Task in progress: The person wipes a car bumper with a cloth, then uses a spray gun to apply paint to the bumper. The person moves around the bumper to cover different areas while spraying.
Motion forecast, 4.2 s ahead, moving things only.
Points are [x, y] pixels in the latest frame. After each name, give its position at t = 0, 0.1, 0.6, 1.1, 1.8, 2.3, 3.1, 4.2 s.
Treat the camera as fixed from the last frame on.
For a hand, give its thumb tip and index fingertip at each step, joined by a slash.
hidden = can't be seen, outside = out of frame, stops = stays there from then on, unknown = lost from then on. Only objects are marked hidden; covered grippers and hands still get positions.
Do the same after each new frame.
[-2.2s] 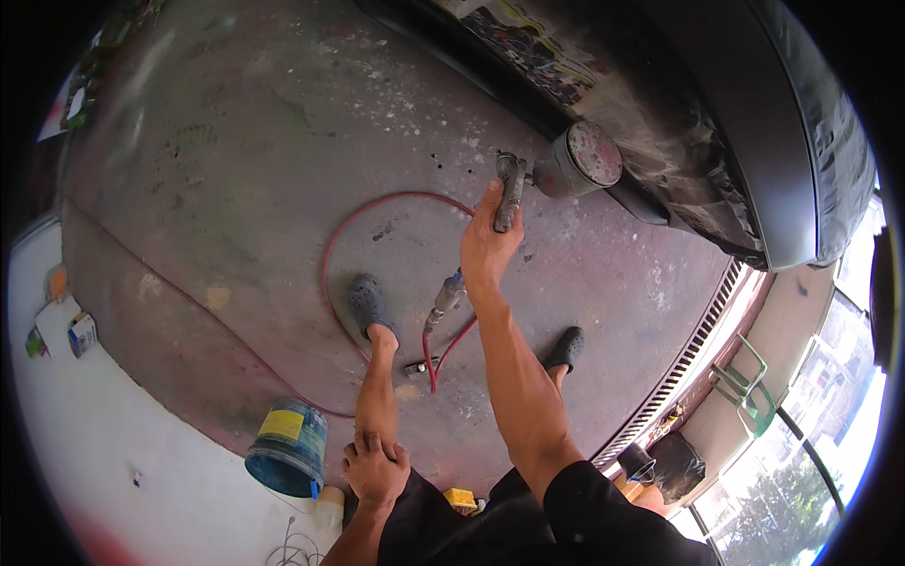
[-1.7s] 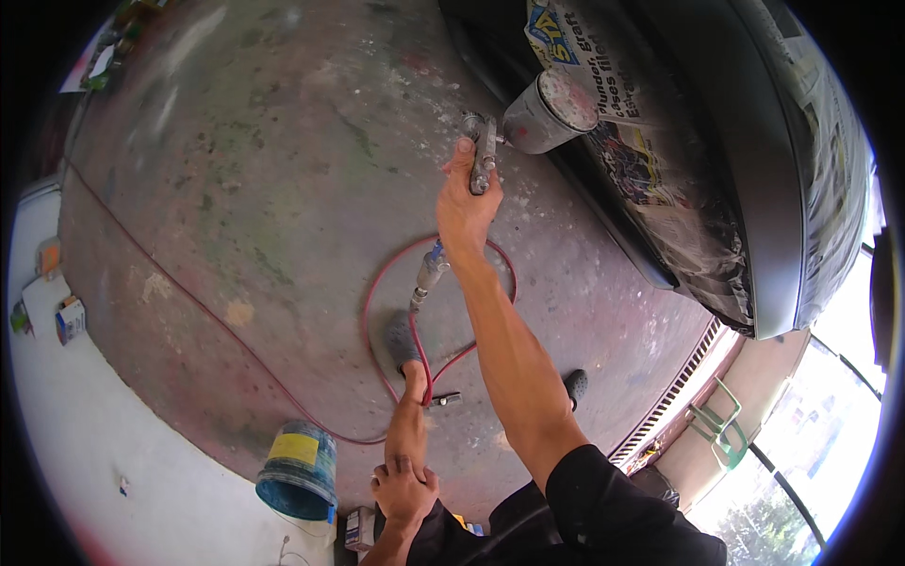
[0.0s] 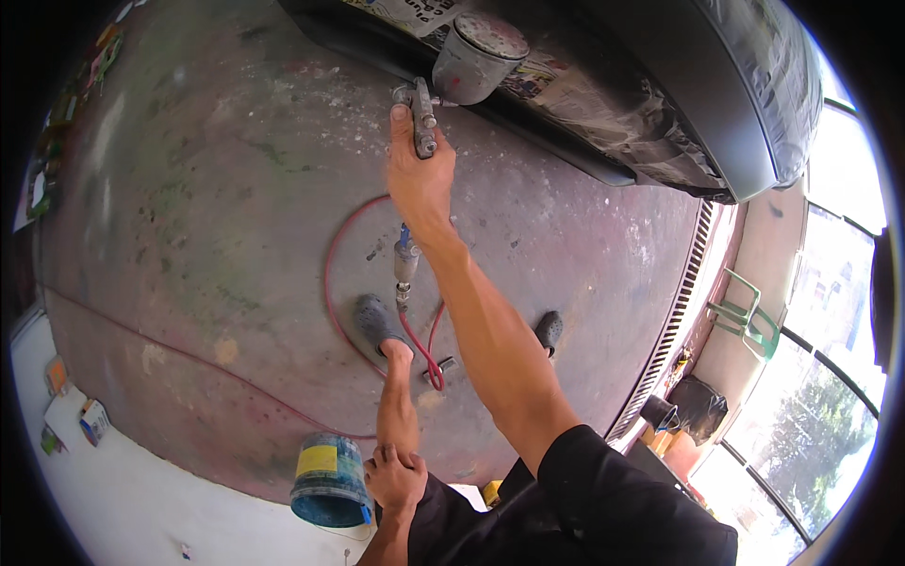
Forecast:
metal spray gun with paint cup: [426, 105] [485, 134] [626, 227] [659, 266] [672, 362] [722, 354] [746, 305] [767, 274]
left hand: [411, 457]/[390, 448] [414, 456]/[393, 447] [422, 454]/[398, 446] [424, 443]/[404, 440] [467, 435]/[437, 426] [581, 409]/[559, 384] [621, 351]/[601, 342] [649, 397]/[632, 377]
right hand: [393, 107]/[394, 142] [461, 137]/[452, 170] [617, 224]/[594, 239] [657, 267]/[633, 273] [676, 367]/[662, 358] [724, 360]/[714, 350] [750, 315]/[742, 307] [770, 285]/[764, 279]

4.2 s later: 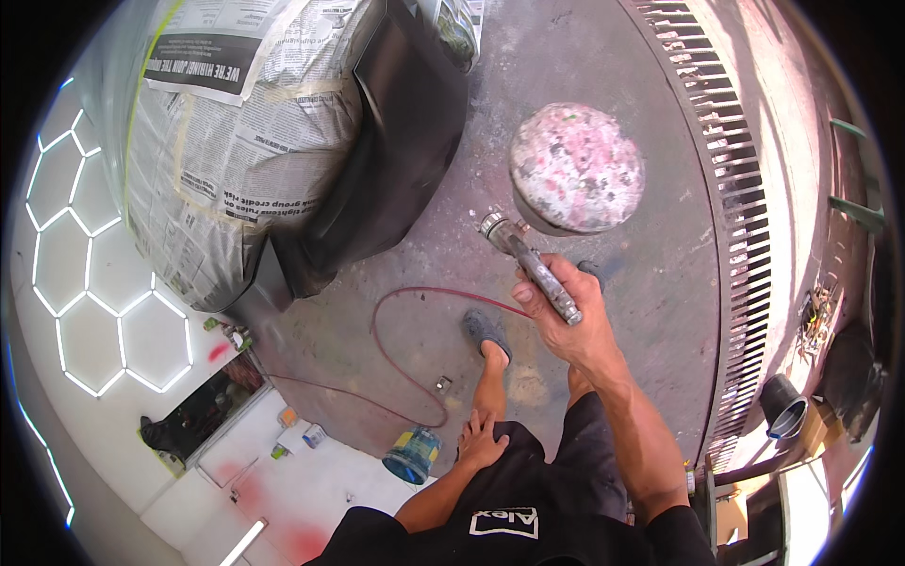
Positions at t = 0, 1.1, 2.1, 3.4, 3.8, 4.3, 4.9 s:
metal spray gun with paint cup: [529, 252] [587, 101] [588, 60] [360, 397] [301, 377] [335, 387] [369, 402]
left hand: [507, 437]/[491, 411] [508, 442]/[492, 418] [522, 435]/[505, 417] [488, 436]/[494, 428] [471, 446]/[481, 440] [470, 432]/[471, 421] [412, 414]/[414, 410]
right hand: [507, 292]/[522, 270] [580, 105]/[565, 140] [561, 98]/[556, 121] [371, 419]/[377, 407] [310, 394]/[334, 381] [343, 407]/[349, 396] [380, 417]/[377, 410]

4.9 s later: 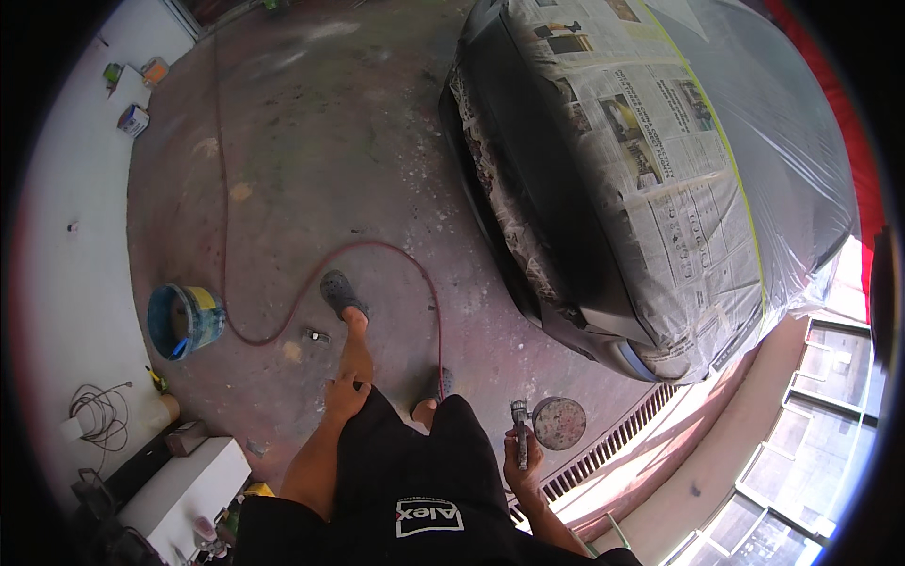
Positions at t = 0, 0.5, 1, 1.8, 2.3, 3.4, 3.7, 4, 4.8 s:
metal spray gun with paint cup: [523, 427] [439, 313] [372, 156] [366, 60] [373, 33] [411, 39] [408, 39] [413, 40] [417, 33]
left hand: [367, 386]/[349, 371] [303, 309]/[299, 308] [238, 228]/[240, 235] unknown
right hand: [508, 439]/[510, 433] [418, 324]/[427, 322] [350, 162]/[362, 169] [353, 54]/[356, 69] [365, 28]/[367, 41] [408, 36]/[410, 47] [405, 37]/[408, 47] [410, 37]/[412, 50] [410, 31]/[413, 41]

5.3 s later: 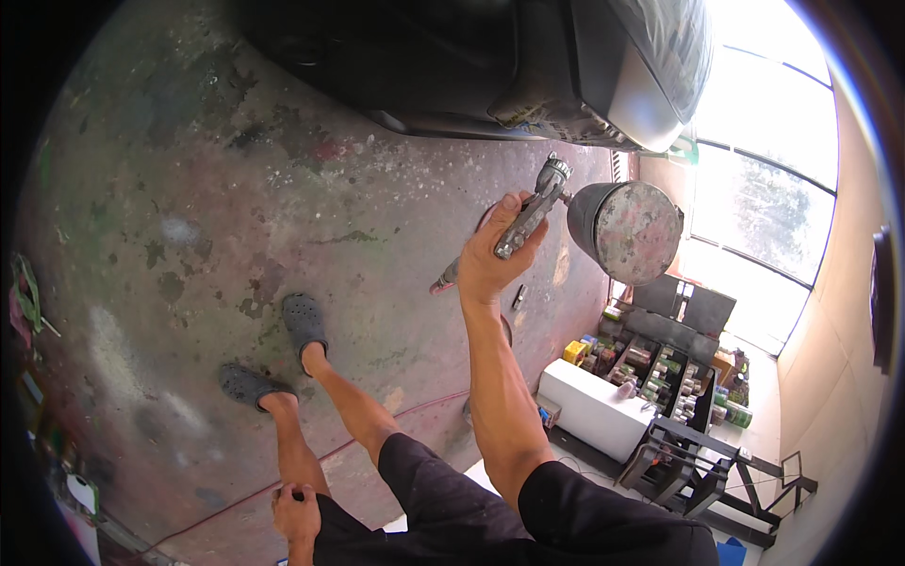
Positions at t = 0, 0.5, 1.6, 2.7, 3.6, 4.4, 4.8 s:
metal spray gun with paint cup: [549, 198] [538, 197] [467, 250] [77, 264] hidden hidden hidden
left hand: [306, 489]/[295, 489] [307, 486]/[298, 489] [263, 492]/[250, 486] unknown
right hand: [506, 196]/[512, 197] [486, 200]/[498, 198] [419, 278]/[421, 263] [48, 276]/[69, 284] unknown

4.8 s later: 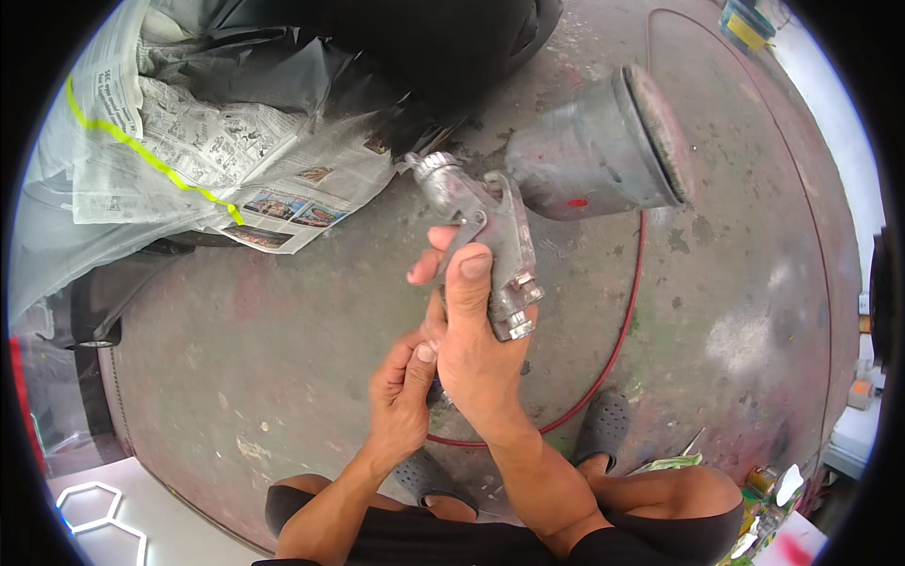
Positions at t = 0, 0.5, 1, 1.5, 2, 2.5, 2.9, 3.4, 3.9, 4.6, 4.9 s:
metal spray gun with paint cup: [498, 226] [550, 209] [417, 143] [432, 160] [493, 141] [514, 117] [483, 108] [629, 69] [732, 51] [722, 68] [633, 49]
left hand: [424, 352]/[445, 330] [399, 329]/[409, 303] [275, 323]/[294, 303] [291, 328]/[315, 312] [292, 330]/[315, 316] [307, 329]/[328, 315] [312, 328]/[334, 315] unknown
right hand: [472, 240]/[438, 234] [523, 206]/[489, 223] [343, 183]/[336, 198] [351, 192]/[356, 202] [421, 170]/[396, 198] [433, 139]/[405, 184] [383, 143]/[362, 192] [559, 68]/[461, 128] [707, 13]/[572, 66] [711, 45]/[613, 82] [623, 39]/[491, 110]

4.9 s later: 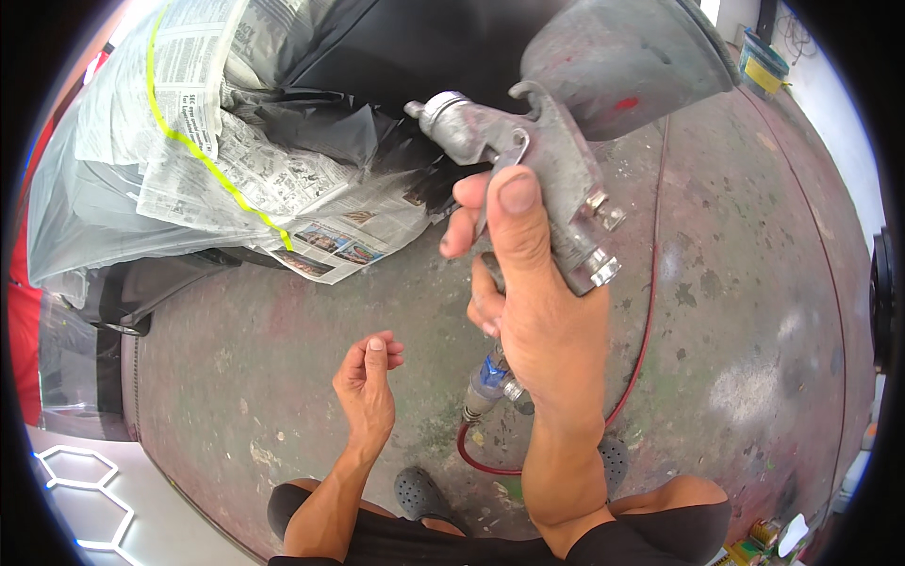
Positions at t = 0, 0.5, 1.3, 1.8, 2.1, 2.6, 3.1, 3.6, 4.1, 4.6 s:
metal spray gun with paint cup: [549, 149] [660, 191] [644, 212] [593, 215] [590, 214] [661, 206] [630, 207] [644, 208] [661, 184] [616, 148]
left hand: [375, 340]/[390, 335] [376, 342]/[390, 339] [458, 344]/[470, 333] [516, 352]/[529, 338] [519, 351]/[532, 340] [475, 319]/[483, 299] [430, 311]/[451, 298] [432, 315]/[453, 304] [427, 314]/[449, 307] [399, 325]/[426, 315]
right hand: [519, 155]/[471, 192] [638, 178]/[591, 199] [614, 208]/[574, 227] [579, 220]/[531, 231] [579, 220]/[531, 233] [641, 199]/[601, 217] [624, 210]/[555, 228] [632, 201]/[592, 226] [662, 185]/[591, 202] [604, 166]/[523, 194]

